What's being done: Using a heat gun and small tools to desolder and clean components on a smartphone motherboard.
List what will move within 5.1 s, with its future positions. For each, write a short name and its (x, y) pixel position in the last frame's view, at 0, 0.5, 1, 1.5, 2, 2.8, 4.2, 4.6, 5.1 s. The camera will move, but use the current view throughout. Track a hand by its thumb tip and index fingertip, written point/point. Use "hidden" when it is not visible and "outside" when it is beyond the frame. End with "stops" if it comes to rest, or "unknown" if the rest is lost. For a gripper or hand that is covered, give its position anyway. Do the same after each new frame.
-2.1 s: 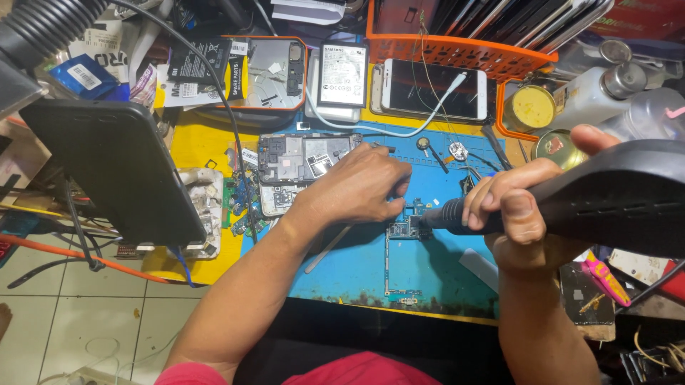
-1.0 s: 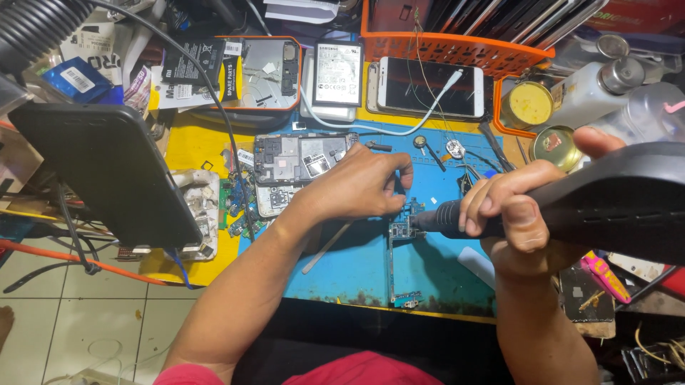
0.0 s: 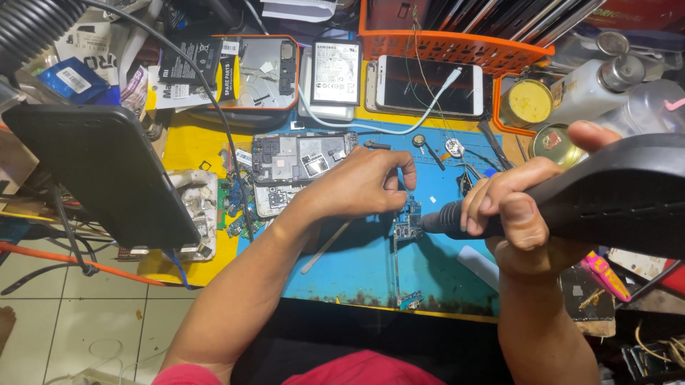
black hot air gun: (586, 198) (587, 195) (585, 200) (586, 205) (585, 206) (587, 204) (581, 194) (579, 191) (574, 190)
left hand: (394, 196)/(407, 190) (391, 196)/(388, 192) (392, 197)/(394, 194) (392, 194)/(404, 189) (394, 196)/(405, 189) (395, 196)/(406, 191) (393, 196)/(404, 192) (389, 194)/(388, 193) (394, 203)/(387, 195)
right hand: (508, 190)/(573, 135) (506, 178)/(572, 128) (522, 190)/(504, 199) (515, 203)/(557, 148) (519, 203)/(497, 211) (522, 199)/(500, 206) (509, 179)/(573, 131) (510, 172)/(578, 125) (504, 176)/(565, 128)

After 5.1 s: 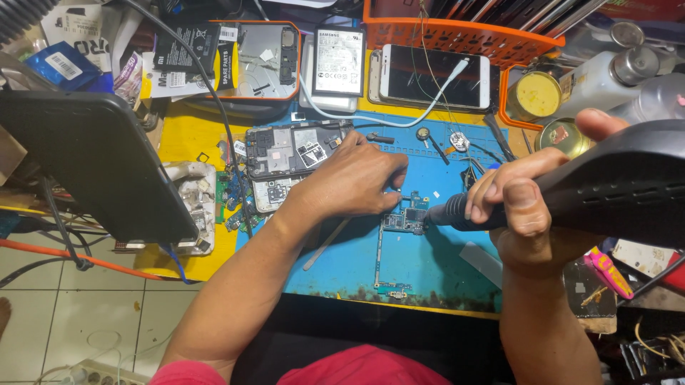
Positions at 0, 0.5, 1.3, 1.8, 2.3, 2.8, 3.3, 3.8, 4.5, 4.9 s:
black hot air gun: (589, 187) (590, 192) (590, 197) (599, 205) (597, 202) (595, 196) (588, 199) (588, 194) (592, 198) (595, 200)
left hand: (396, 197)/(389, 189) (396, 197)/(389, 189) (393, 194)/(399, 187) (396, 193)/(406, 186) (396, 194)/(405, 189) (394, 192)/(391, 193) (397, 199)/(389, 192) (396, 193)/(387, 193) (396, 192)/(409, 188) (395, 191)/(407, 188)
right hand: (515, 171)/(581, 122) (522, 174)/(587, 128) (524, 193)/(502, 204) (540, 200)/(515, 208) (525, 196)/(538, 159) (525, 180)/(593, 135) (512, 190)/(574, 142) (511, 183)/(575, 136) (533, 192)/(513, 202) (540, 192)/(514, 203)

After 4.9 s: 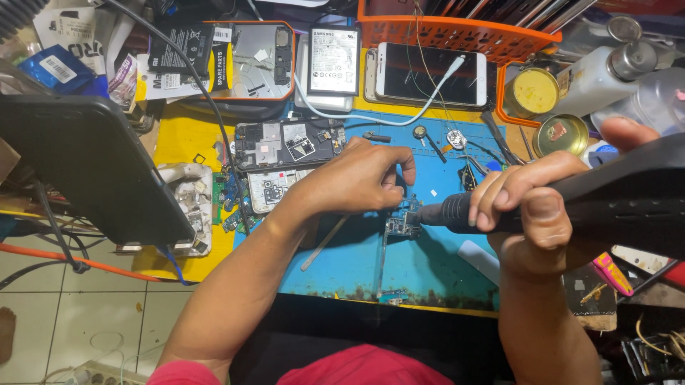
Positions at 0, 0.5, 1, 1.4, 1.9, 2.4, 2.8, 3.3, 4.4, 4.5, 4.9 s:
black hot air gun: (591, 197) (580, 195) (576, 199) (570, 193) (566, 197) (564, 194) (560, 199) stops
left hand: (392, 189)/(404, 187) (391, 193)/(382, 190) (387, 197)/(375, 196) (387, 198)/(374, 198) (390, 195)/(375, 196) (389, 172)/(378, 178) (391, 170)/(380, 173) stops
right hand: (535, 189)/(510, 201) (506, 189)/(568, 138) (506, 196)/(563, 140) (502, 186)/(563, 136) (507, 186)/(495, 203) (504, 185)/(494, 198) (505, 195)/(489, 207) (511, 186)/(495, 205) (508, 184)/(497, 198) (507, 183)/(495, 199) (516, 193)/(498, 201)

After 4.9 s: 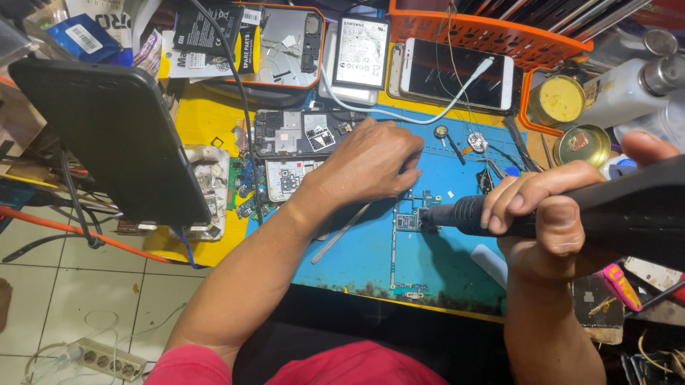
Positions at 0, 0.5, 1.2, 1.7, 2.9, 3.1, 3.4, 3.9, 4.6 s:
black hot air gun: (597, 210) (599, 209) (598, 206) (593, 209) (596, 210) (598, 208) (596, 205) (592, 210) (583, 206)
right hand: (552, 198)/(528, 205) (555, 192)/(532, 205) (549, 191)/(529, 203) (545, 197)/(521, 207) (554, 198)/(524, 205) (555, 193)/(529, 204) (545, 188)/(530, 202) (545, 198)/(521, 208) (532, 190)/(601, 143)

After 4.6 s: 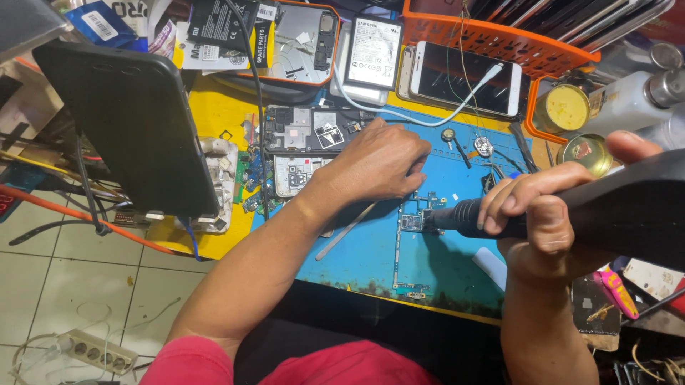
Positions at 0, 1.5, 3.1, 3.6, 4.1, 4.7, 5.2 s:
black hot air gun: (592, 211) (586, 210) (618, 210) outside outside outside outside
left hand: (415, 170)/(404, 175) (415, 172)/(402, 175) (415, 171)/(402, 175) (425, 176)/(416, 172) (437, 173)/(421, 175) (425, 173)/(409, 175) (425, 172)/(408, 174)
right hand: (542, 194)/(612, 150) (537, 194)/(522, 205) (595, 202)/(548, 202) outside outside outside outside

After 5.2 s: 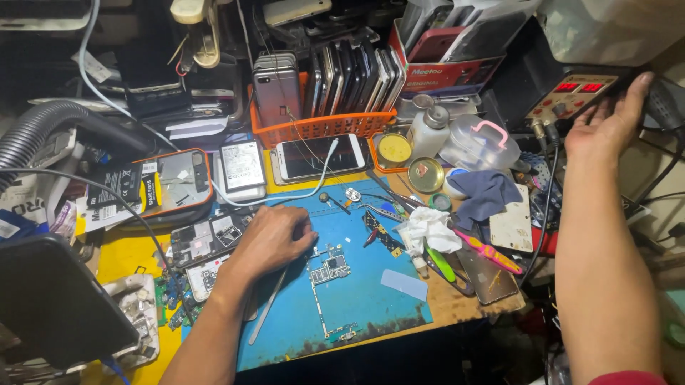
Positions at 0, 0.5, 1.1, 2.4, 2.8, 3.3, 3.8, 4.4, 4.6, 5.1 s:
black hot air gun: (664, 104) (617, 117) hidden hidden hidden hidden hidden hidden hidden hidden
crumpled white tissue: (430, 228) (430, 228) (430, 228) (363, 270) (364, 271) (364, 271) (365, 271) (338, 276) (337, 280) (375, 273)
left hand: (313, 233)/(301, 240) (312, 233)/(301, 239) (314, 240)/(304, 238) (307, 251)/(302, 256) stops
right hand: (649, 77)/(629, 78) (632, 135)/(609, 128) (415, 270)/(415, 252) (361, 273)/(358, 262) (367, 271)/(359, 263) (367, 270)/(359, 264) (367, 269)/(358, 262) (343, 271)/(331, 261) (342, 274)/(330, 264) (379, 265)/(371, 252)

